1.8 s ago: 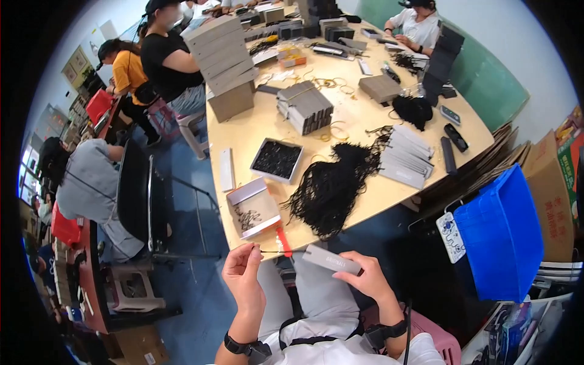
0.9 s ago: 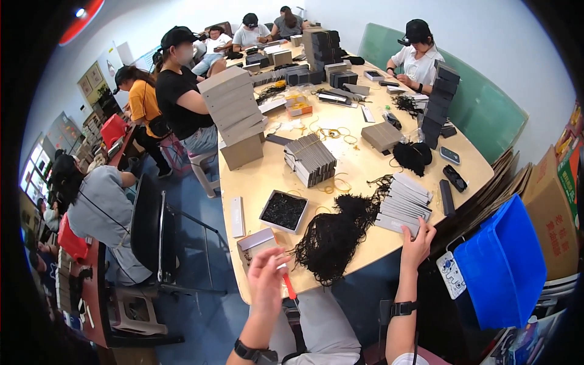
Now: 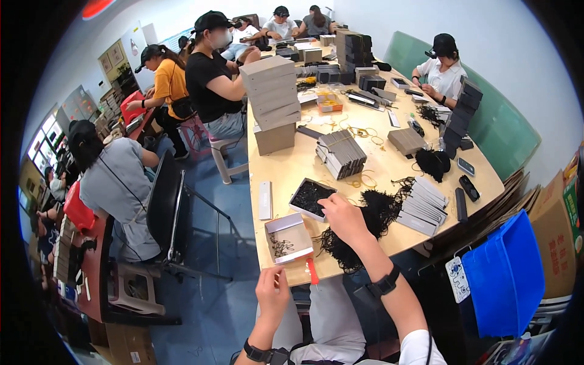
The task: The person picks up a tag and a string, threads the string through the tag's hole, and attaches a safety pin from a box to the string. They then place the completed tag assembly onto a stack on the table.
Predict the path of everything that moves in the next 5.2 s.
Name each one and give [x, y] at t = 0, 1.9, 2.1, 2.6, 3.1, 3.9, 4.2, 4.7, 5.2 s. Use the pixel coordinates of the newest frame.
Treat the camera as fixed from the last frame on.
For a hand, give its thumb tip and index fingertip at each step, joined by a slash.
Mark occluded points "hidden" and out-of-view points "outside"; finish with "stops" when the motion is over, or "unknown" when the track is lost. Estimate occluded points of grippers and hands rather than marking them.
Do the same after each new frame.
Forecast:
few light gray tags: [266, 201] [263, 196] [265, 196] [260, 197] [269, 247] [302, 311] [306, 313] [312, 314] [299, 306]
few black tags: [461, 204] [459, 199] [460, 198] [461, 199] [362, 277] [336, 308] [334, 304] [354, 305] [340, 307]
left hand: [283, 273]/[282, 269] [266, 210]/[252, 209] [266, 210]/[252, 208] [260, 209]/[249, 207] [274, 266]/[264, 253] [299, 321]/[291, 314] [304, 321]/[295, 315] [311, 324]/[304, 318] [302, 313]/[296, 310]
right hand: [326, 212]/[323, 205] [458, 208]/[465, 212] [460, 207]/[467, 211] [461, 206]/[470, 209] [369, 287]/[376, 276] [336, 314]/[349, 307] [334, 309]/[346, 303] [346, 303]/[353, 297] [340, 315]/[348, 308]

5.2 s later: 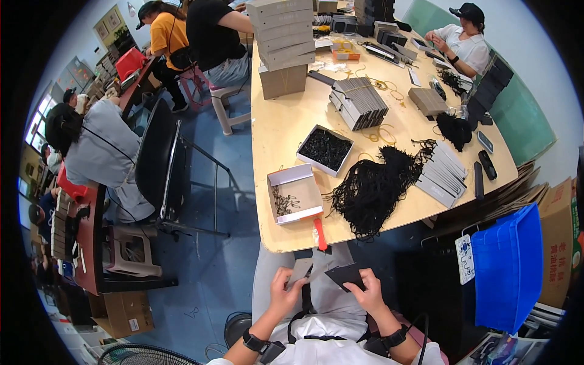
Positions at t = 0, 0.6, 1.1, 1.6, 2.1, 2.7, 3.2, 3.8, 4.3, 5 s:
few light gray tags: [300, 272] [309, 279] [316, 282] [316, 285] [317, 282] [315, 278] [297, 282] [310, 286] [304, 268] hidden
few black tags: [346, 276] [342, 275] [350, 262] [356, 267] [351, 271] [357, 280] [340, 270] [344, 276] [330, 270] hidden
left hand: [303, 280]/[296, 276] [307, 291]/[299, 285] [313, 293]/[303, 287] [315, 296]/[305, 290] [316, 294]/[306, 288] [313, 286]/[304, 284] [303, 280]/[300, 278] [323, 283]/[311, 284] [309, 272]/[306, 267] [195, 142]/[189, 156]
right hand: [345, 285]/[353, 278] [339, 279]/[348, 273] [341, 266]/[350, 262] [348, 270]/[356, 268] [345, 276]/[352, 274] [351, 284]/[352, 280] [339, 273]/[346, 270] [342, 278]/[346, 274] [331, 270]/[331, 266] [354, 277]/[360, 273]

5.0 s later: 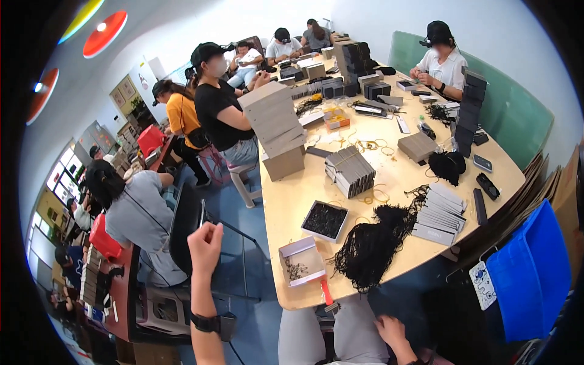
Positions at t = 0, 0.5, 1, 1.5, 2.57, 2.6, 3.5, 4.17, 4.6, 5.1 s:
thick bundle of gray tags: [266, 100] [266, 100] [268, 100] [258, 82] [352, 290] [352, 290] [343, 319] [278, 213] [268, 215] [277, 220]
yellow rubber band: hidden hidden [270, 96] [259, 82] [368, 275] [367, 274] [380, 295] [390, 210] [381, 193] [381, 193]
left hand: [220, 225]/[217, 236] [250, 122]/[245, 99] [262, 107]/[250, 92] [256, 102]/[235, 81] [326, 316]/[350, 318] [324, 314]/[349, 318] [309, 337]/[326, 343] [281, 238]/[256, 218] [252, 217]/[255, 216] [255, 195]/[265, 204]
right hand: [375, 324]/[381, 320] [392, 340]/[393, 340] [402, 328]/[400, 330] [409, 331]/[406, 333] [378, 285]/[382, 264] [378, 284]/[380, 265] [383, 299]/[375, 302] [391, 222]/[393, 216] [393, 214]/[394, 201] [412, 223]/[408, 218]

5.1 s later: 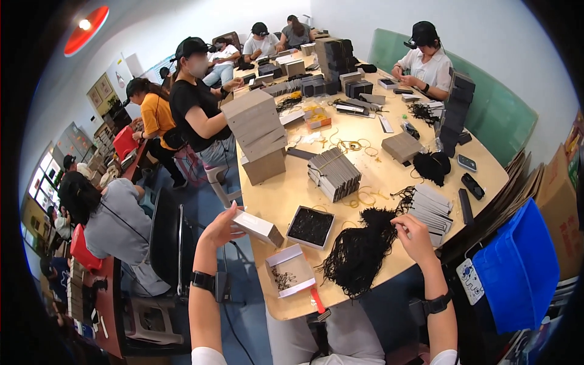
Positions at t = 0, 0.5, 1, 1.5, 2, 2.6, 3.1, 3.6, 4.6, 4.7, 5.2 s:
thick bundle of black tags: [463, 84] [463, 84] [463, 84] [462, 87] [464, 79] [359, 247] [312, 288] [313, 290] [319, 326] [320, 333] [316, 333]
yellow rubber band: hidden hidden hidden hidden [461, 74] [361, 245] [310, 284] [310, 284] [329, 304] [337, 310] [331, 306]
left hand: [233, 203]/[244, 211] [238, 190]/[248, 197] [229, 231]/[235, 231] [242, 320]/[245, 320] [231, 317]/[229, 313] [297, 305]/[291, 277] [318, 309]/[304, 278] [315, 311]/[322, 286] [304, 350]/[321, 314] stops
right hand: [398, 226]/[395, 221] [474, 222]/[473, 219] [482, 167]/[485, 165] [457, 87]/[462, 74] [468, 74]/[477, 75] [379, 215]/[371, 199] [323, 293]/[313, 265] [327, 281]/[323, 266] [346, 299]/[338, 298] [351, 310]/[343, 310] [343, 306]/[339, 303]

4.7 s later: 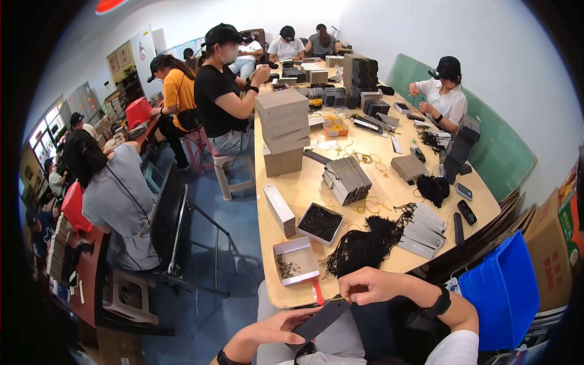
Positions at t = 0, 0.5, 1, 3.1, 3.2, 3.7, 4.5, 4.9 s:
thick bundle of black tags: [319, 322] [316, 321] [307, 306] [365, 308] [361, 310] [324, 276] [330, 277] [331, 279]
yellow rubber band: [341, 299] [335, 296] [348, 250] hidden hidden hidden hidden hidden
left hand: [304, 339]/[321, 310] [303, 339]/[320, 308] [290, 336]/[314, 299] [330, 300]/[370, 299] [329, 301]/[379, 303] [338, 299]/[339, 276] [310, 274]/[309, 264] [318, 275]/[303, 256]
right hand: [354, 301]/[347, 299] [346, 297]/[343, 294] [351, 256]/[350, 255] [394, 287]/[348, 253] [392, 288]/[344, 255] [362, 299]/[347, 260] [337, 303]/[354, 266] [339, 305]/[355, 269]

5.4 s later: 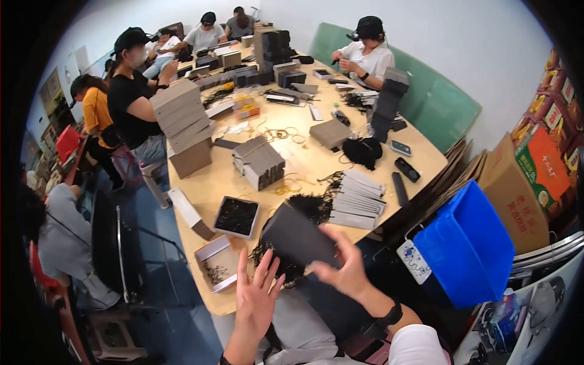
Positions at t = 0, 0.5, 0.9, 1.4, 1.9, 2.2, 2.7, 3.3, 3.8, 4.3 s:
thick bundle of black tags: [299, 237] [410, 179] [408, 179] stops
left hand: [248, 296]/[244, 251] [249, 311]/[248, 289] [234, 305]/[233, 290] [218, 295]/[217, 282] [215, 293]/[214, 281] [219, 296]/[219, 283] [222, 295]/[223, 283] [221, 294]/[223, 284] [190, 265]/[188, 259] [202, 209]/[176, 198]
right hand: [317, 264]/[327, 226] [419, 177]/[417, 180] [416, 176]/[411, 184] [413, 179]/[410, 187] [415, 179]/[413, 188] [414, 181]/[414, 195] [421, 180]/[422, 177] [403, 201]/[420, 176] [402, 187]/[417, 174] [409, 177]/[417, 170]

